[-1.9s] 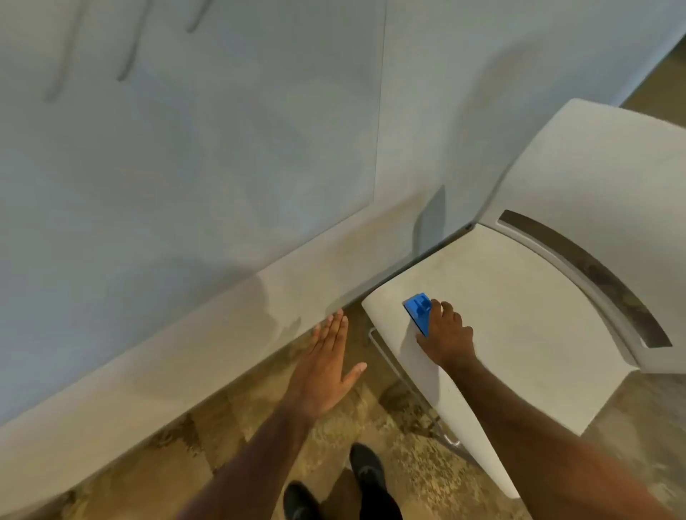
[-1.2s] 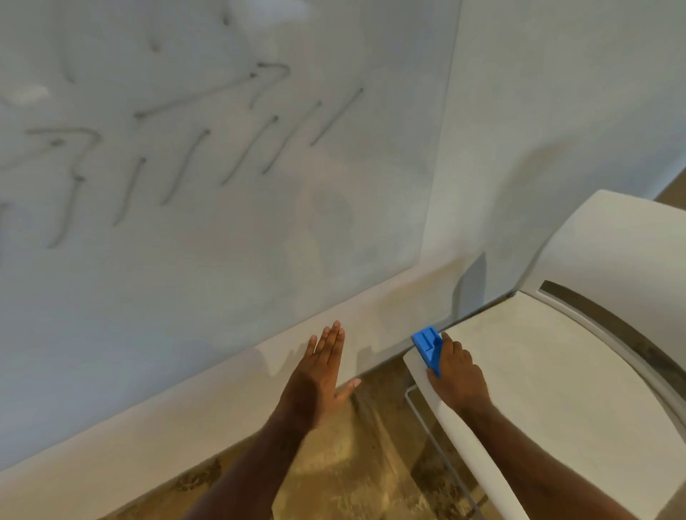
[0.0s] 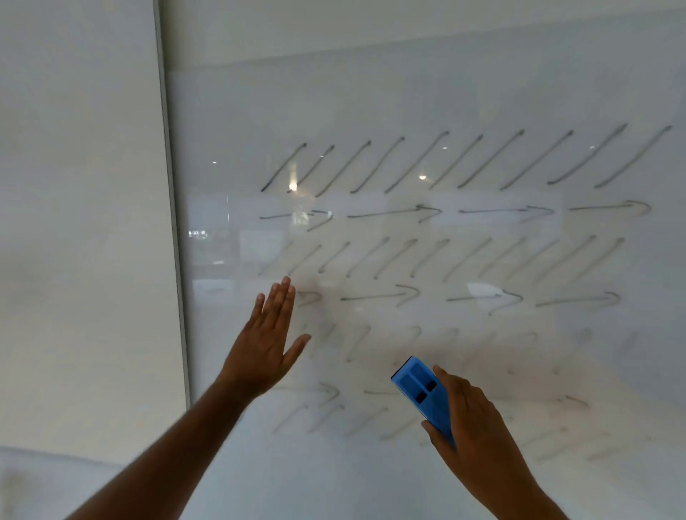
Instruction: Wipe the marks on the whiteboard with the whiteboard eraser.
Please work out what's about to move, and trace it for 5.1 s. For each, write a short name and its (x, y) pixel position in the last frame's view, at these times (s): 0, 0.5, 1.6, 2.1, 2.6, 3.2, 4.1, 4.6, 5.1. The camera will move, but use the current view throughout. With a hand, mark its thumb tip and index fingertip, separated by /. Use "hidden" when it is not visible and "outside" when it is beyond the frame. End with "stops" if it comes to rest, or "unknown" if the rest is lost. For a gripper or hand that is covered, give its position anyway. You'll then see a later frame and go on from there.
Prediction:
blue whiteboard eraser: (429, 398) (362, 281) (273, 198) (293, 141) (304, 184) (291, 202) (302, 189) (292, 185) (341, 138)
left hand: (305, 328)/(287, 283) (255, 220)/(226, 181) (259, 221)/(226, 179) (259, 222)/(226, 179) (258, 222)/(225, 180) (256, 221)/(224, 181) (256, 222)/(225, 181) (254, 220)/(226, 181) (266, 182)/(241, 143)
right hand: (422, 425)/(436, 369) (355, 302)/(375, 258) (284, 212)/(272, 189) (300, 156)/(292, 128) (314, 194)/(301, 170) (302, 215)/(287, 194) (310, 203)/(297, 178) (304, 200)/(293, 176) (345, 156)/(341, 127)

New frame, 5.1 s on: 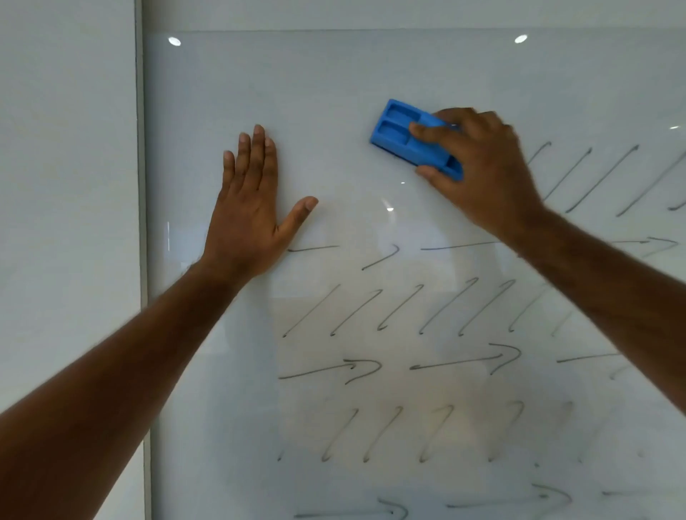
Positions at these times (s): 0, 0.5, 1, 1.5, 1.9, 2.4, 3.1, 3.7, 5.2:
blue whiteboard eraser: (419, 140) (467, 202) (418, 182) (455, 126) (469, 183) (465, 185) (467, 184) (524, 143) (633, 138)
left hand: (308, 196)/(264, 140) (322, 181)/(271, 125) (343, 163)/(302, 106) (344, 164)/(302, 106) (343, 165)/(301, 106) (342, 165)/(302, 107) (340, 168)/(302, 109) (393, 164)/(358, 102) (492, 157)/(471, 97)
right hand: (422, 165)/(419, 125) (476, 217)/(465, 181) (426, 203)/(417, 165) (454, 155)/(450, 114) (482, 197)/(477, 159) (472, 207)/(462, 170) (480, 206)/(470, 171) (527, 171)/(522, 133) (633, 162)/(637, 121)

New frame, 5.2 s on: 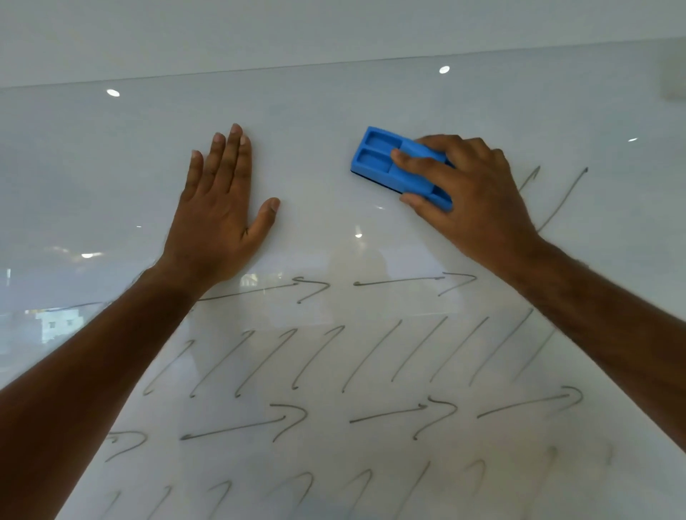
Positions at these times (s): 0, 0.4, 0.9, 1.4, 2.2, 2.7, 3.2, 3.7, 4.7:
blue whiteboard eraser: (404, 168) (393, 245) (434, 176) (462, 206) (507, 190) (491, 201) (511, 168) (560, 195) (584, 145)
left hand: (268, 197)/(236, 137) (268, 198)/(237, 138) (267, 198)/(236, 140) (266, 200)/(235, 141) (267, 200)/(236, 142) (269, 201)/(237, 141) (318, 205)/(280, 147) (340, 200)/(303, 141) (342, 201)/(302, 141)
right hand: (410, 193)/(405, 151) (405, 269)/(388, 233) (439, 201)/(436, 157) (468, 231)/(458, 189) (508, 216)/(507, 175) (501, 229)/(497, 189) (515, 192)/(516, 154) (566, 214)/(564, 173) (570, 175)/(586, 134)

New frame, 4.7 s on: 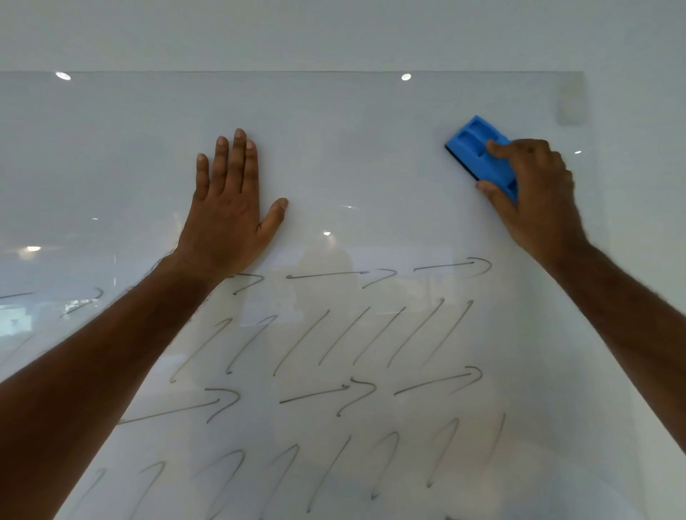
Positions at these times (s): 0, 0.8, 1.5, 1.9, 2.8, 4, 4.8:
blue whiteboard eraser: (490, 159) (480, 213) (438, 218) (389, 274) (400, 285) (315, 274) (304, 291)
left hand: (279, 199)/(243, 142) (280, 200)/(243, 143) (280, 200)/(244, 144) (279, 202)/(243, 145) (281, 203)/(243, 146) (263, 215)/(239, 147) (175, 209)/(146, 139)
right hand: (479, 184)/(492, 149) (474, 235)/(480, 204) (442, 240)/(443, 208) (396, 299)/(389, 267) (410, 300)/(400, 273) (332, 296)/(314, 271) (320, 306)/(298, 282)

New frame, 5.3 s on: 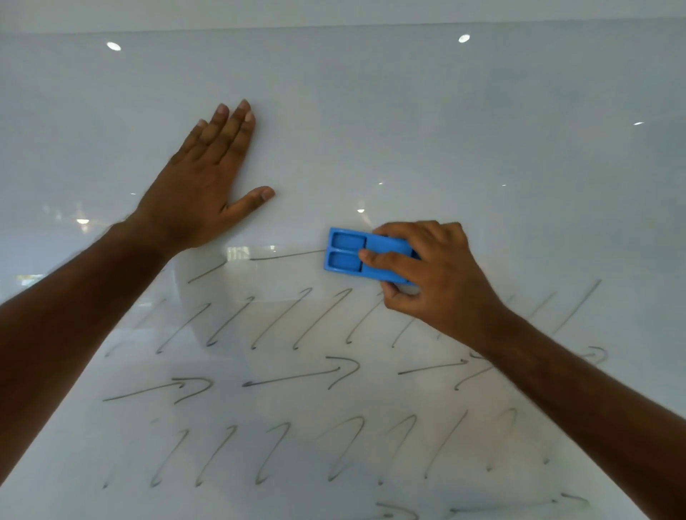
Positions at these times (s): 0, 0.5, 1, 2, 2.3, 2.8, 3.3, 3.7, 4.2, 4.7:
blue whiteboard eraser: (374, 256) (363, 221) (365, 230) (262, 269) (300, 265) (249, 282) (226, 218) (249, 269) (178, 287) (139, 258)
left hand: (266, 187)/(242, 114) (253, 186)/(234, 118) (200, 181)/(191, 122) (140, 192)/(123, 133) (133, 187)/(121, 130) (129, 190)/(115, 132) (128, 191)/(115, 132) (112, 205)/(102, 147) (94, 217)/(83, 159) (79, 221)/(65, 167)
right hand: (389, 278)/(368, 251) (372, 253)/(356, 219) (372, 258)/(360, 222) (279, 289)/(252, 262) (311, 282)/(291, 249) (264, 304)/(240, 274) (238, 246)/(220, 211) (263, 284)/(239, 254) (196, 305)/(171, 278) (164, 284)/(137, 255)

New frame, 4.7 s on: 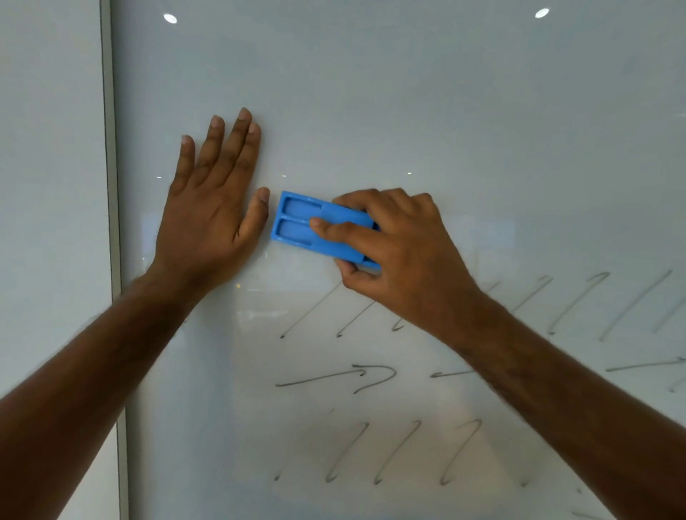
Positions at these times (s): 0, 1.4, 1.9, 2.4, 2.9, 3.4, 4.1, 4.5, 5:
blue whiteboard eraser: (327, 229) (310, 302) (318, 270) (362, 314) (357, 339) (399, 257) (440, 277) (482, 302) (468, 316)
left hand: (257, 186)/(244, 124) (246, 187)/(233, 127) (245, 189)/(231, 129) (246, 194)/(229, 132) (245, 199)/(226, 138) (248, 210)/(220, 149) (298, 255)/(261, 190) (316, 247)/(279, 182) (339, 235)/(306, 167)
right hand: (350, 260)/(327, 226) (339, 318)/(311, 294) (343, 280)/(316, 256) (383, 318)/(358, 293) (380, 351)/(353, 328) (409, 292)/(397, 253) (447, 303)/(437, 263) (495, 324)/(479, 289) (488, 339)/(473, 306)

